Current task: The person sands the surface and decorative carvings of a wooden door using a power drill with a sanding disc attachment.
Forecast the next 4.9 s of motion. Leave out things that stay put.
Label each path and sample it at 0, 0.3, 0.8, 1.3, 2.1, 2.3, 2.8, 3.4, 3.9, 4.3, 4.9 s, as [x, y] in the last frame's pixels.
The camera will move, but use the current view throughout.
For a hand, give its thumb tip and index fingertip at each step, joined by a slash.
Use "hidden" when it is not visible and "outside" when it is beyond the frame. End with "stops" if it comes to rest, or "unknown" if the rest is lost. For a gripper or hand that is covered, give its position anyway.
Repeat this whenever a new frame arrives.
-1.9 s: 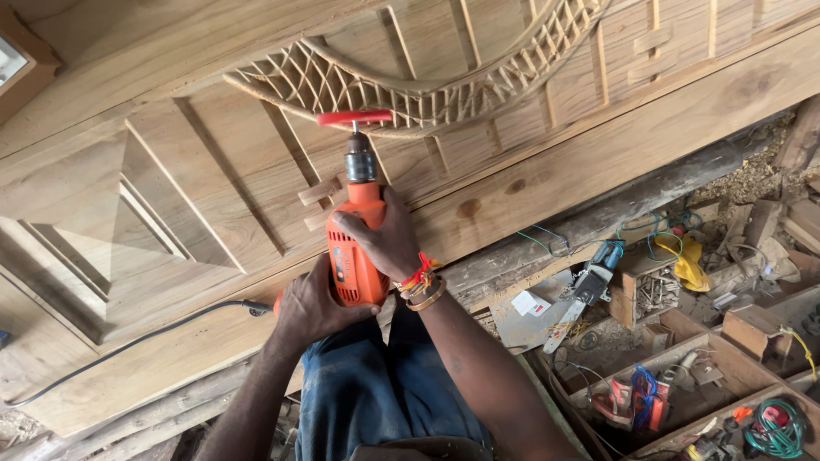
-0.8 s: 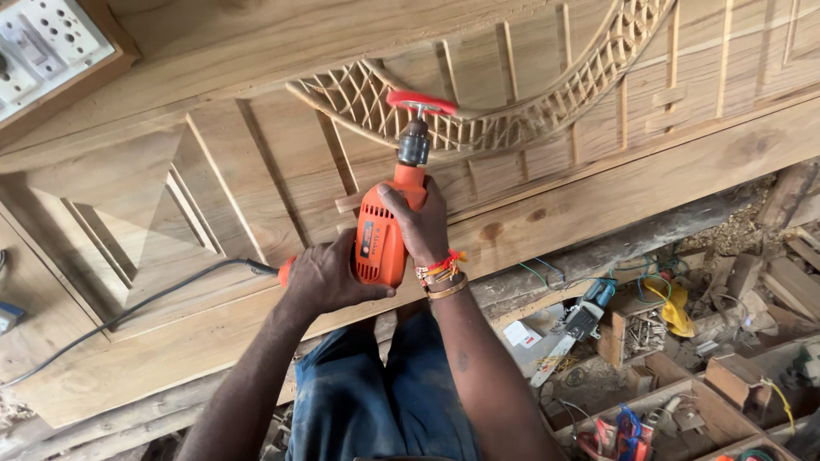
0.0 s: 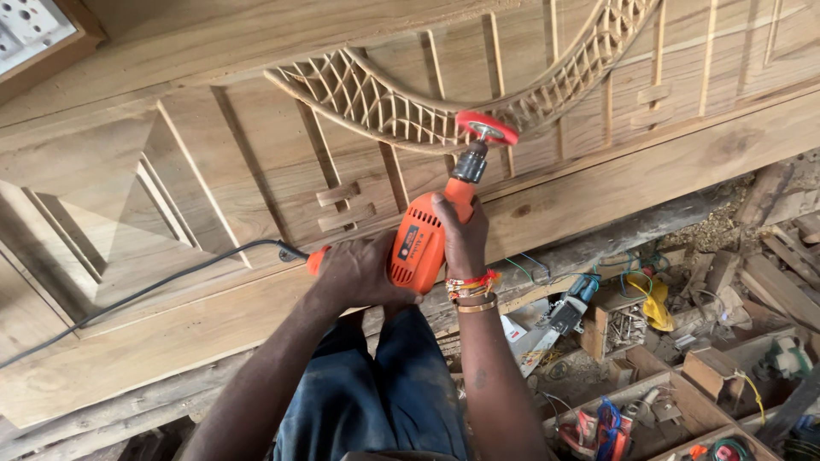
orange power drill with red sanding disc: [424, 234] [429, 240] [419, 237] [494, 238] [466, 245] [471, 239] [508, 216] [496, 221] [498, 221] [496, 221] [485, 221]
black power cord: [141, 295] [141, 295] [141, 295] [141, 295] [64, 444] outside outside stops
left hand: [416, 302]/[393, 243] [425, 307]/[399, 246] [432, 307]/[393, 256] [489, 320]/[464, 277] [168, 350]/[177, 346] outside [370, 337]/[339, 324] [504, 297]/[474, 261] [505, 299]/[475, 262] [507, 300]/[477, 262] [486, 294]/[456, 257]
right hand: [439, 198]/[445, 192] [438, 203]/[446, 196] [418, 207]/[429, 195] [482, 207]/[487, 188] [445, 202]/[424, 220] [446, 198]/[438, 200] [490, 172]/[481, 172] [478, 173]/[477, 169] [478, 168]/[479, 162] [477, 173]/[479, 168] [474, 170]/[478, 170]

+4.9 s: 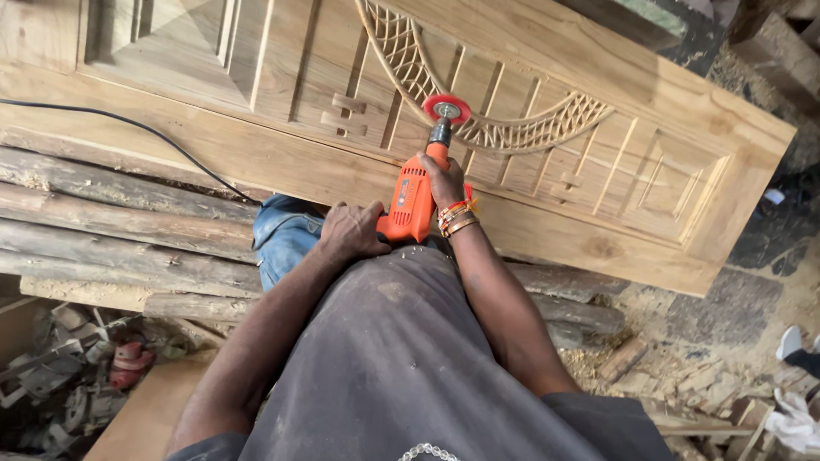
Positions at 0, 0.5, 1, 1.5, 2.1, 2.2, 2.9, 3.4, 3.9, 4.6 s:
orange power drill with red sanding disc: [413, 196] [411, 202] [393, 185] [390, 184] [390, 177] [388, 178] [349, 146] [349, 157] [355, 174] [366, 169]
left hand: [388, 249]/[378, 212] [380, 247]/[374, 214] [365, 234]/[362, 199] [351, 221]/[357, 192] [353, 219]/[356, 187] [352, 219]/[358, 190] [336, 204]/[339, 191] [342, 207]/[342, 199] [363, 219]/[363, 216] [367, 212]/[372, 208]
right hand: [422, 155]/[423, 162] [424, 159]/[428, 169] [407, 141]/[412, 154] [407, 142]/[414, 157] [410, 137]/[413, 142] [415, 135]/[415, 143] [373, 104]/[372, 118] [369, 109]/[378, 126] [366, 137]/[373, 138] [381, 134]/[378, 130]

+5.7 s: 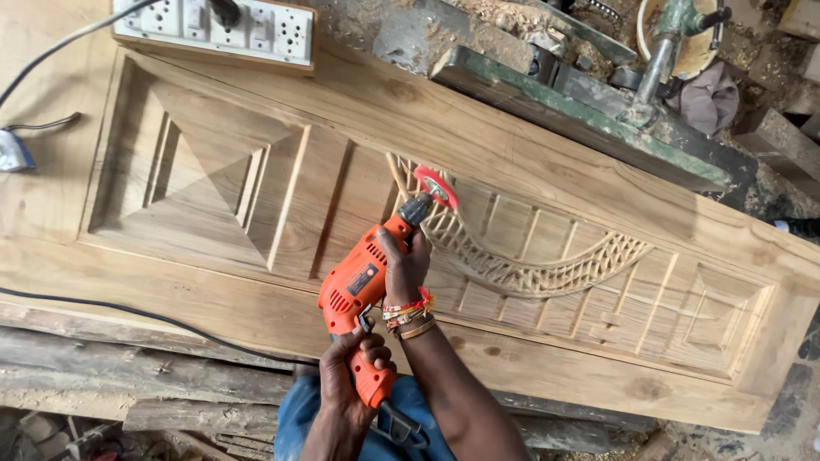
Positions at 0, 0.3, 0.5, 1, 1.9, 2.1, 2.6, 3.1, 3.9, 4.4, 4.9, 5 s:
orange power drill with red sanding disc: [360, 274] [346, 268] [335, 262] [316, 245] [281, 217] [248, 204] [271, 198] [285, 204] [291, 204] [336, 292] [402, 345] [407, 352]
left hand: [358, 330]/[366, 324] [343, 321]/[352, 313] [330, 315]/[343, 306] [297, 296]/[317, 289] [255, 265]/[277, 258] [224, 260]/[246, 252] [247, 248]/[261, 245] [257, 252]/[273, 248] [259, 248]/[273, 246] [308, 348]/[317, 352] [381, 376]/[378, 353] [398, 370]/[382, 341]
right hand: [384, 230]/[396, 221] [368, 221]/[376, 215] [357, 216]/[366, 212] [345, 200]/[359, 197] [319, 172]/[333, 175] [279, 158]/[299, 154] [314, 162]/[329, 160] [326, 172]/[340, 171] [330, 171]/[343, 174] [377, 262]/[394, 251] [424, 316]/[432, 295] [428, 321]/[436, 300]

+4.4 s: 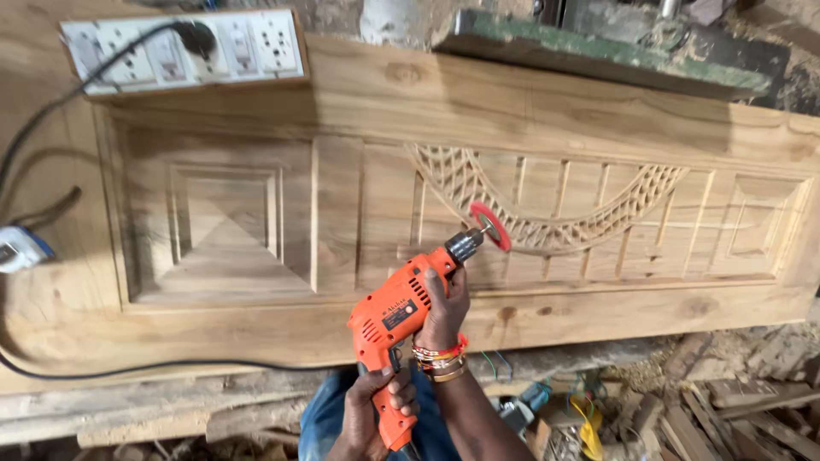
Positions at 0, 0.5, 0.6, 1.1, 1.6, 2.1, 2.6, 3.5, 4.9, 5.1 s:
orange power drill with red sanding disc: [397, 309] [467, 336] [473, 341] [469, 334] [517, 328] [587, 320] [594, 311] [598, 308] [496, 332] [489, 333]
left hand: [387, 370]/[395, 370] [456, 370]/[443, 344] [469, 360]/[443, 331] [484, 348]/[465, 326] [534, 351]/[521, 325] [613, 338]/[594, 300] [625, 329]/[605, 294] [619, 333]/[596, 294] [506, 342]/[499, 327] [496, 342]/[488, 332]
right hand: [431, 271]/[442, 252] [484, 306]/[485, 281] [489, 309]/[489, 284] [475, 305]/[475, 281] [514, 308]/[512, 286] [558, 315]/[561, 267] [565, 304]/[569, 258] [570, 303]/[582, 259] [494, 313]/[503, 283] [485, 313]/[496, 288]

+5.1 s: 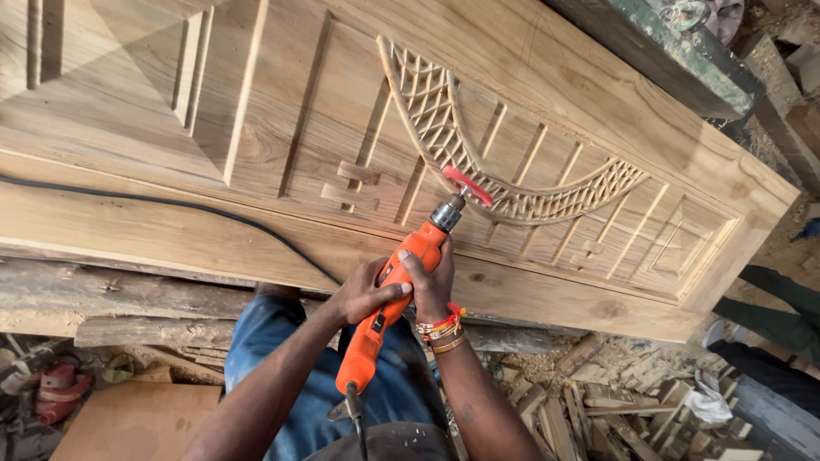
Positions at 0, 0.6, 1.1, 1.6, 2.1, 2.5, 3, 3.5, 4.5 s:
orange power drill with red sanding disc: [402, 278] [393, 268] [391, 270] [382, 278] [340, 244] [294, 198] [269, 166] [281, 293] [270, 284]
left hand: [407, 288]/[401, 279] [395, 277]/[396, 272] [393, 279]/[393, 274] [384, 292]/[386, 277] [337, 253]/[344, 244] [297, 203]/[305, 205] [275, 170]/[286, 176] [284, 305]/[294, 294] [276, 295]/[293, 278]
right hand: [404, 252]/[424, 229] [393, 242]/[415, 222] [392, 243]/[416, 222] [385, 255]/[412, 235] [340, 210]/[374, 192] [292, 149]/[332, 132] [261, 113]/[305, 96] [276, 259]/[313, 235] [242, 259]/[287, 210]

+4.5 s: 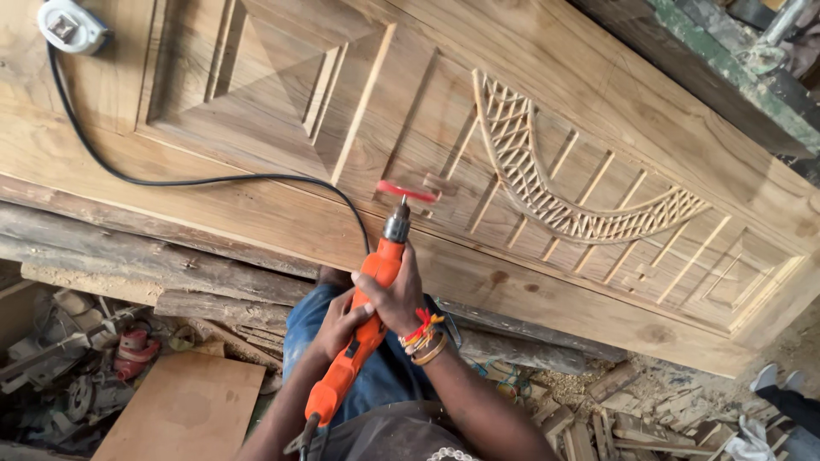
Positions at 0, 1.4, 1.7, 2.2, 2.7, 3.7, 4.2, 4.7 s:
orange power drill with red sanding disc: [369, 297] [389, 252] [373, 265] [378, 259] [363, 302] [359, 282] [337, 281] [325, 199]
left hand: [371, 307]/[381, 292] [394, 248]/[398, 250] [375, 272]/[383, 269] [380, 267]/[387, 264] [364, 310]/[379, 300] [365, 290]/[374, 287] [342, 288]/[353, 280] [328, 193]/[346, 200]
right hand: [357, 274]/[392, 235] [378, 211]/[401, 191] [357, 235]/[386, 207] [365, 231]/[393, 207] [346, 276]/[381, 242] [339, 256]/[365, 226] [312, 256]/[339, 221] [300, 160]/[315, 153]

